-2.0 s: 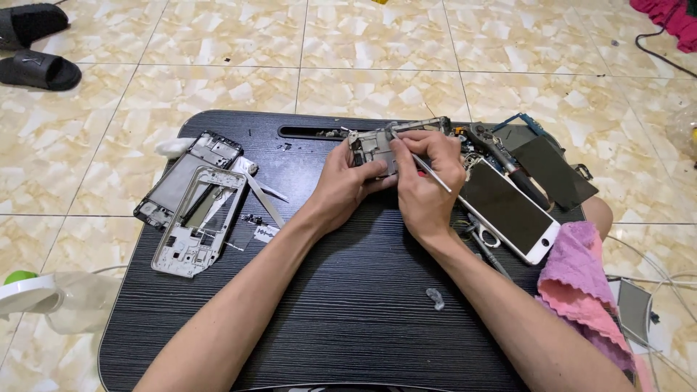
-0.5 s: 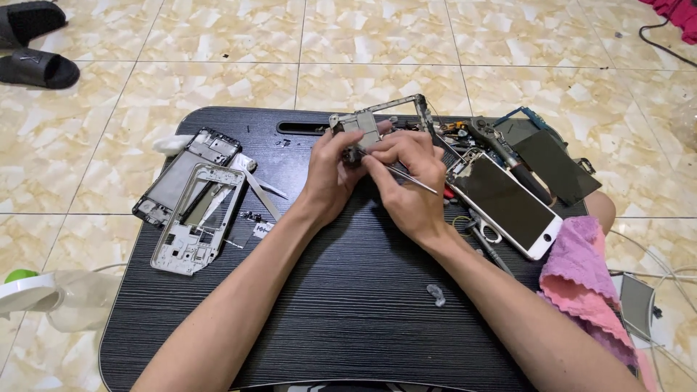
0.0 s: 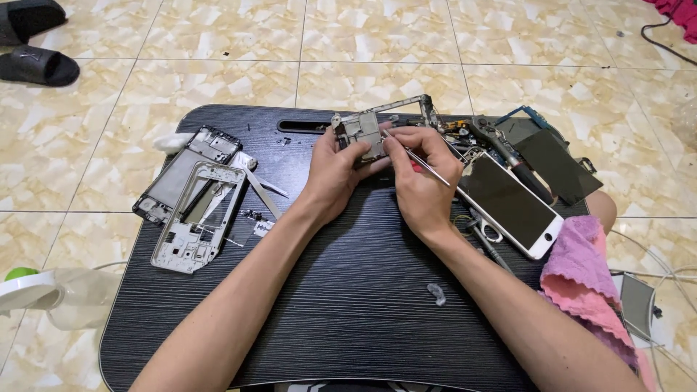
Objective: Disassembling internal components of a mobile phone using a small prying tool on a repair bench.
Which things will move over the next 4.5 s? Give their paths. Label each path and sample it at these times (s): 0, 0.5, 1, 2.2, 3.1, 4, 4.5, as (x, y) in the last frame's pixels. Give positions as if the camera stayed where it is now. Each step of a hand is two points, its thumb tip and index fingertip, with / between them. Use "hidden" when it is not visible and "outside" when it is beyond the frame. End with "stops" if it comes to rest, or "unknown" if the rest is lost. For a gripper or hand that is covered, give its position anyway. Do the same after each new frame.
silver phone midframe with metal plate: (370, 133) (370, 138) (359, 124) (370, 133) stops
metal tweezers: (419, 161) (420, 161) (413, 173) (404, 175) (404, 170) stops
left hand: (367, 142)/(364, 121) (359, 136)/(347, 126) (349, 112)/(345, 114) (353, 117)/(349, 110) stops
right hand: (383, 136)/(388, 140) (388, 136)/(396, 141) (375, 142)/(383, 149) (367, 151)/(381, 165) stops

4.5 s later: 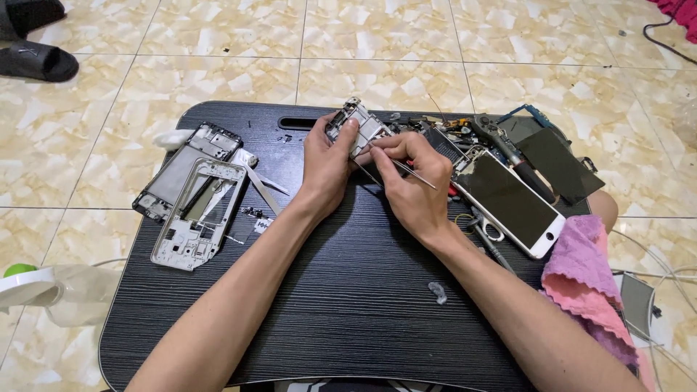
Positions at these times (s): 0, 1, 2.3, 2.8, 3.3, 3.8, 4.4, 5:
left hand: (350, 118)/(347, 113) (349, 120)/(345, 114) (351, 121)/(344, 115) (353, 122)/(346, 115) (348, 122)/(342, 118) (352, 122)/(345, 116) (351, 119)/(355, 127) (351, 117)/(355, 128)

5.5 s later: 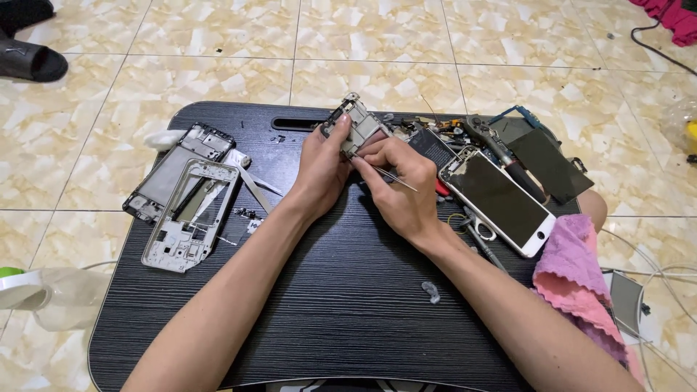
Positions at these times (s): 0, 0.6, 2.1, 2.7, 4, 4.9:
silver phone midframe with metal plate: (363, 130) (368, 130) (373, 134) (375, 132) (377, 133) (366, 148)
metal tweezers: (389, 175) (398, 174) (399, 177) (406, 169) (417, 160) (417, 171)
left hand: (343, 114)/(349, 126) (350, 117)/(356, 130) (356, 117)/(363, 128) (361, 123)/(368, 130) (354, 123)/(356, 118) (345, 116)/(345, 114)
right hand: (354, 157)/(364, 165) (365, 154)/(370, 167) (368, 155)/(375, 168) (368, 152)/(374, 158) (390, 137)/(401, 133) (378, 147)/(385, 152)

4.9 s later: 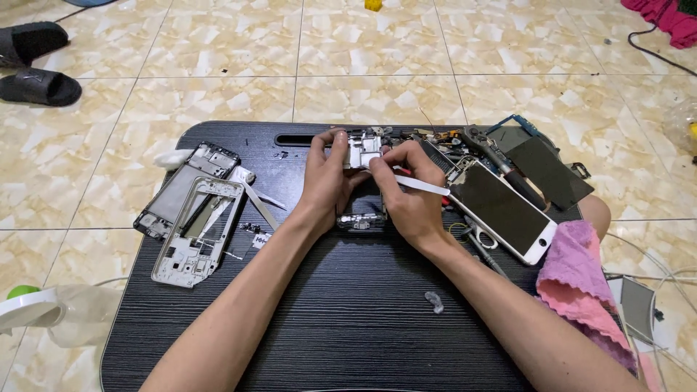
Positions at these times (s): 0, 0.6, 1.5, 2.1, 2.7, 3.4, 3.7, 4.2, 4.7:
metal tweezers: (412, 182) (401, 188) (386, 188) (375, 192) (373, 192) (371, 192) (372, 194) (374, 190) (381, 187)
left hand: (341, 131)/(342, 128) (335, 127)/(343, 130) (340, 120)/(350, 137) (333, 129)/(370, 132) (324, 126)/(370, 127) (320, 125)/(368, 126) (327, 131)/(373, 131) (325, 129)/(370, 128) (325, 125)/(360, 125)
right hand: (374, 160)/(380, 165) (408, 153)/(377, 185) (358, 171)/(369, 177) (348, 172)/(364, 188) (346, 171)/(362, 188) (342, 171)/(358, 189) (339, 172)/(354, 189) (347, 170)/(362, 186) (353, 165)/(365, 180)

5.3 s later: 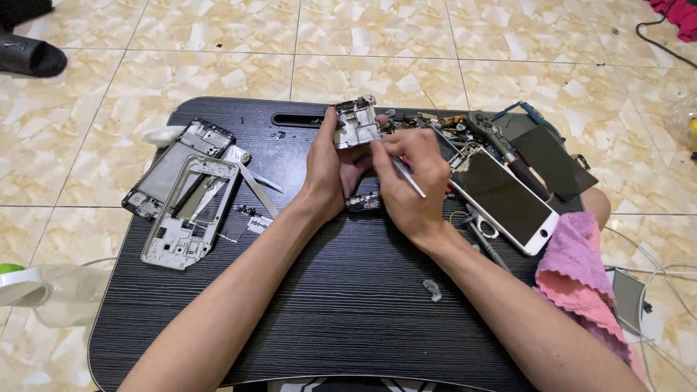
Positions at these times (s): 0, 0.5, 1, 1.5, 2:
silver phone midframe with metal plate: (357, 137) (342, 131) (358, 129) (371, 120) (357, 119)
metal tweezers: (402, 171) (397, 168) (416, 157) (426, 158) (435, 152)
left hand: (327, 106)/(362, 110) (310, 110)/(324, 110) (330, 142)/(324, 102) (346, 109)/(356, 119) (333, 113)/(338, 131)
right hand: (373, 140)/(382, 152) (370, 144)/(373, 141) (399, 139)/(403, 131) (408, 136)/(414, 127) (416, 131)/(424, 119)

